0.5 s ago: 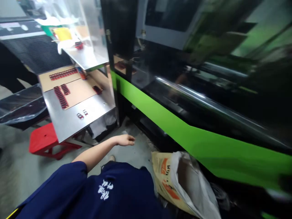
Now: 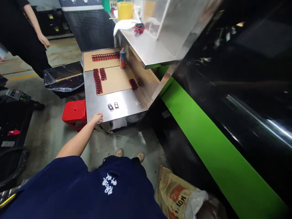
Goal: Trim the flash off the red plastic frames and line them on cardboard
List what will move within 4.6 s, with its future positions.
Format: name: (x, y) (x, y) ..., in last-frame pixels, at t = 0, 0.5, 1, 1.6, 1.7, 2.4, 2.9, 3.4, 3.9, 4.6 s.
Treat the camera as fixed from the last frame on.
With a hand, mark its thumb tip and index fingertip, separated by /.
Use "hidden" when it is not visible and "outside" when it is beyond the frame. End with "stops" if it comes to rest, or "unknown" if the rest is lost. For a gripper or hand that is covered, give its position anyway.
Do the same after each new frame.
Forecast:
red and black plastic frame: (110, 107) (110, 107) (110, 107) (106, 97) (105, 95) (96, 101) (68, 104) (43, 98) (51, 96) (70, 97)
small metal clipper with yellow band: (137, 103) (137, 103) (137, 104) (126, 101) (121, 100) (96, 101) (69, 100) (45, 100) (53, 97) (68, 96)
left hand: (109, 119)/(108, 118) (114, 114)/(107, 107) (112, 111)/(109, 104) (108, 102)/(108, 94) (106, 100)/(108, 92) (100, 96)/(100, 105) (68, 109)/(75, 102) (44, 107)/(49, 93) (53, 104)/(57, 90) (69, 105)/(76, 92)

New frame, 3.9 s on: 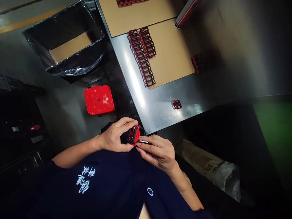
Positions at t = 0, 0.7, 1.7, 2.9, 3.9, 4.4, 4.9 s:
red and black plastic frame: (134, 135) (168, 133) (185, 130) (161, 68) (158, 56) stops
red and black plastic frame: (177, 105) (177, 105) (177, 105) (177, 105) (183, 103) (160, 104) (153, 91)
small metal clipper with yellow band: (143, 142) (184, 142) (199, 142) (169, 72) (182, 99) (188, 106) (173, 76)
left hand: (131, 143)/(141, 121) (162, 142)/(182, 121) (178, 141)/(203, 118) (154, 76)/(176, 53) (187, 100)/(194, 102) (172, 107)/(178, 101) (160, 85)/(170, 87)
right hand: (139, 146)/(136, 145) (178, 146)/(174, 143) (190, 144)/(193, 147) (164, 81)/(169, 76) (178, 104)/(177, 104) (192, 109)/(179, 111) (174, 78)/(168, 82)

